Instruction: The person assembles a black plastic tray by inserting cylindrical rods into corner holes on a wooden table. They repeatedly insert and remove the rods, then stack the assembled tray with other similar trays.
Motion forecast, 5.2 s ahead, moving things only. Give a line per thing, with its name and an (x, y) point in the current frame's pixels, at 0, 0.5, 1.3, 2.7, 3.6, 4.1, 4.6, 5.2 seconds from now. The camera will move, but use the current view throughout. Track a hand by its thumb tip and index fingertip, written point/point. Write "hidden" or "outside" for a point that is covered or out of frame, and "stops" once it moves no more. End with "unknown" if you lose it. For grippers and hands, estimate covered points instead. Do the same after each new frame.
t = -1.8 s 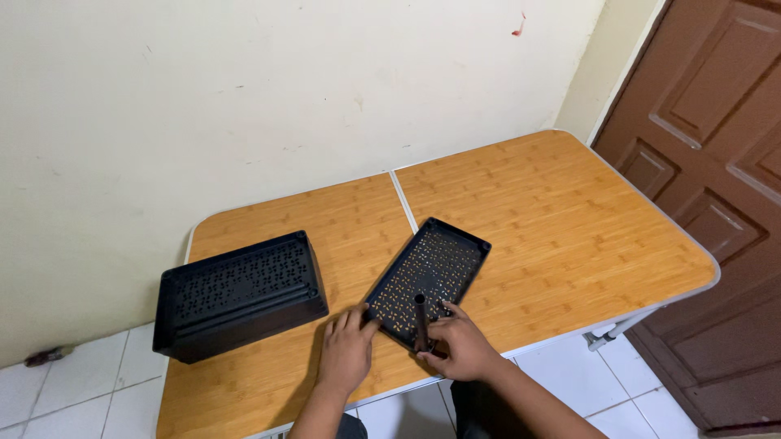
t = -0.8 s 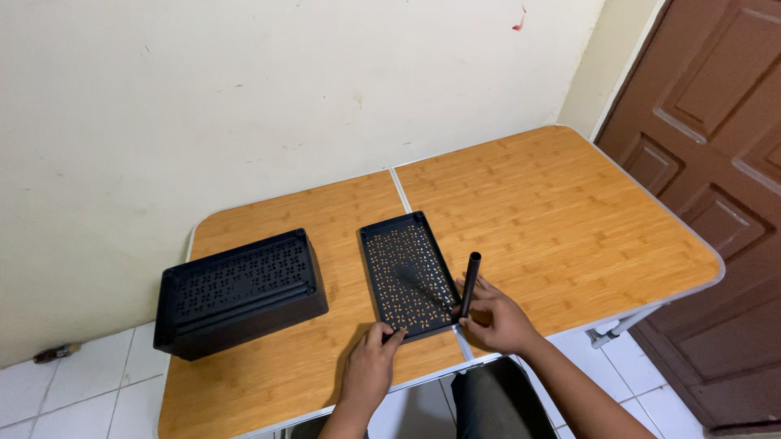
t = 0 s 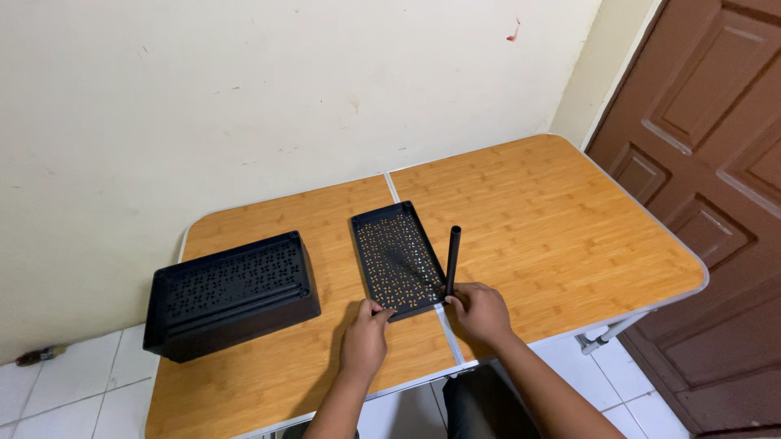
black cylindrical rod: (233, 307) (233, 307) (233, 307) (253, 298) (284, 264) (360, 271) (363, 284) (371, 288)
left hand: (380, 324)/(391, 310) (383, 333)/(390, 311) (340, 371)/(343, 339) (206, 310)/(212, 304) (249, 276)/(210, 253) (365, 277)/(357, 258) (365, 286)/(367, 277) (381, 269)/(378, 270)
right hand: (448, 296)/(450, 289) (446, 301)/(451, 284) (460, 333)/(470, 333) (288, 287)/(284, 278) (335, 279)/(334, 271) (377, 308)/(376, 296) (379, 316)/(380, 305) (382, 319)/(385, 313)

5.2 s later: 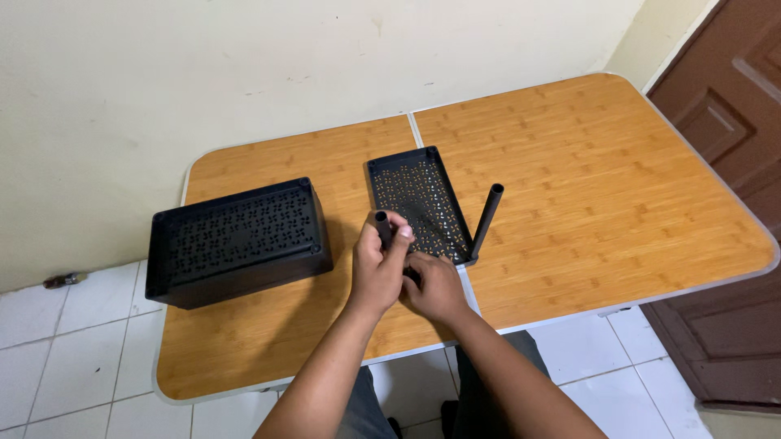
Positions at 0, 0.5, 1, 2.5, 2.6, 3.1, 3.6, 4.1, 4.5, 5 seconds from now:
left hand: (406, 229)/(402, 229) (401, 223)/(390, 248) (410, 224)/(395, 249) (400, 228)/(402, 232) (406, 233)/(402, 236) (409, 229)/(395, 250) (406, 235)/(395, 248) (406, 239)/(395, 247) (413, 237)/(399, 247) (411, 245)/(395, 257)

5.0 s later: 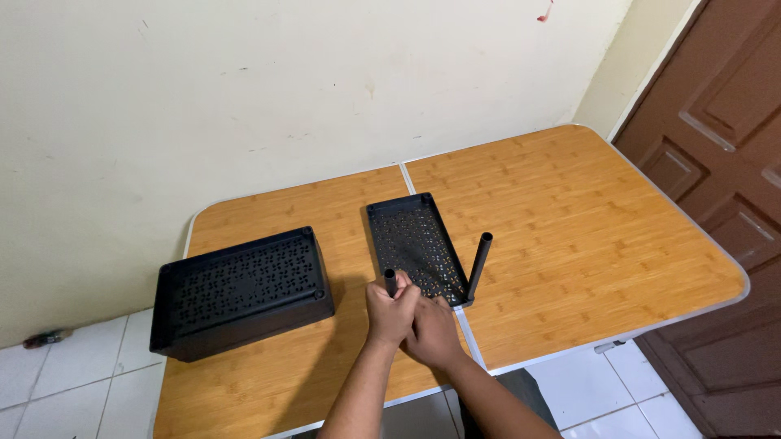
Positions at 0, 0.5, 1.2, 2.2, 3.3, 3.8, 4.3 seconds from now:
black perforated plastic tray: (416, 252) (417, 252) (417, 254) (417, 251) (418, 257) (422, 266) (430, 279)
black cylindrical rod: (397, 294) (394, 285) (392, 287) (391, 290) (389, 287) (401, 300) (414, 313)
left hand: (412, 286)/(398, 299) (407, 281)/(396, 293) (410, 265)/(404, 287) (402, 280)/(399, 293) (402, 274)/(390, 291) (421, 281)/(405, 305) (435, 300)/(418, 320)
right hand: (401, 323)/(401, 309) (396, 321)/(400, 310) (398, 322)/(403, 314) (398, 321)/(404, 312) (392, 327)/(405, 320) (396, 341)/(409, 328) (404, 354)/(417, 340)

